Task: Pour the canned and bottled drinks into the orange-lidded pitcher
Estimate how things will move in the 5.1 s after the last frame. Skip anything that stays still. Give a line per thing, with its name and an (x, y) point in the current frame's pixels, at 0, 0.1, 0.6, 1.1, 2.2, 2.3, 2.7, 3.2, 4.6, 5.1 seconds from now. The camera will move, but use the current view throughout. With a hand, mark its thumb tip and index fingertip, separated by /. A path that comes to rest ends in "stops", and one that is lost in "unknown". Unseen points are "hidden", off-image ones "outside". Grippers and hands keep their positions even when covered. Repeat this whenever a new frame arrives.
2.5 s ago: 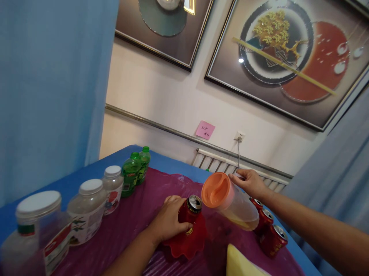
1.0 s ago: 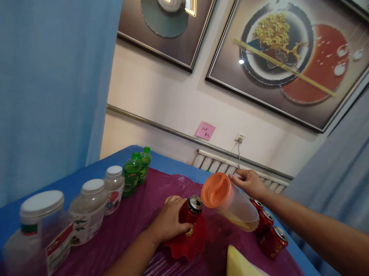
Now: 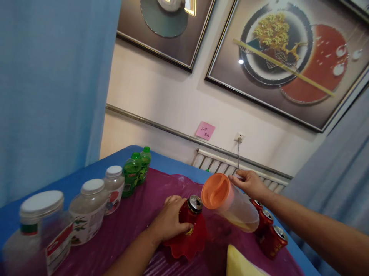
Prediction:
clear pitcher with orange lid: (231, 204) (231, 204) (232, 204) (231, 204) (234, 212) (234, 212) (236, 210) stops
red can with black top band: (190, 212) (190, 212) (190, 212) (190, 213) (187, 206) (187, 206) (185, 205) (183, 207) (254, 255) (292, 256)
left hand: (190, 229)/(190, 209) (190, 229)/(190, 209) (190, 229)/(190, 208) (190, 229)/(190, 209) (189, 218)/(189, 199) (189, 216)/(189, 199) (187, 216)/(186, 197) (188, 217)/(187, 197) (198, 213)/(196, 199) unknown

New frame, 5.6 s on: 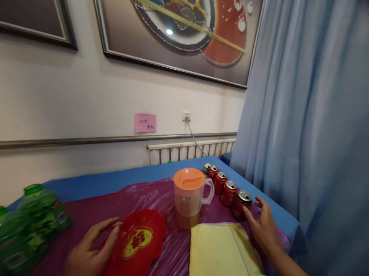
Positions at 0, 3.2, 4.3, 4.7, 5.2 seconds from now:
clear plastic bottle with red label and green neck: hidden outside (139, 244) (124, 210) (117, 207)
white bottle cap: hidden (144, 242) (169, 233) (177, 239) (172, 275)
right hand: (243, 209)/(251, 199) (192, 254)/(194, 248) (167, 238)/(165, 229) (176, 246)/(175, 233) (169, 258)/(161, 247)

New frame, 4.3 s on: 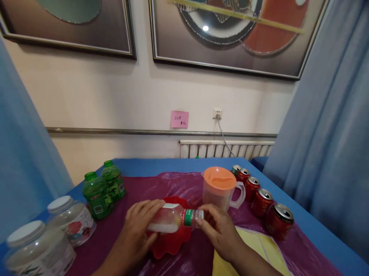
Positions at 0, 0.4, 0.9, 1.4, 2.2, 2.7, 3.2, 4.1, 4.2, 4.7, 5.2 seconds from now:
clear pitcher with orange lid: (218, 193) (218, 193) (218, 193) (218, 193) (218, 193) (218, 193) (213, 196) (202, 173) stops
clear plastic bottle with red label and green neck: (172, 219) (161, 188) (155, 185) (149, 185) (158, 190) (167, 192) (169, 198) (171, 202) stops
white bottle cap: (199, 219) (206, 226) (199, 254) (198, 254) (198, 254) (198, 254) (198, 254) hidden hidden hidden hidden
red scalloped plastic dish: (169, 230) (169, 230) (169, 230) (169, 218) (172, 216) (175, 220) stops
left hand: (151, 227)/(164, 204) (157, 201)/(156, 183) (160, 193)/(152, 185) (155, 193)/(145, 184) (160, 200)/(155, 187) (166, 205)/(162, 190) (169, 210)/(166, 194) (168, 217)/(167, 197) stops
right hand: (197, 222)/(195, 214) (204, 232)/(203, 220) (196, 239)/(190, 228) (192, 222)/(186, 223) (192, 220)/(188, 214) (241, 194)/(245, 188) (228, 173)/(232, 185) (201, 146)/(215, 152) (199, 146)/(213, 152) (197, 146)/(211, 150) (194, 146)/(209, 150)

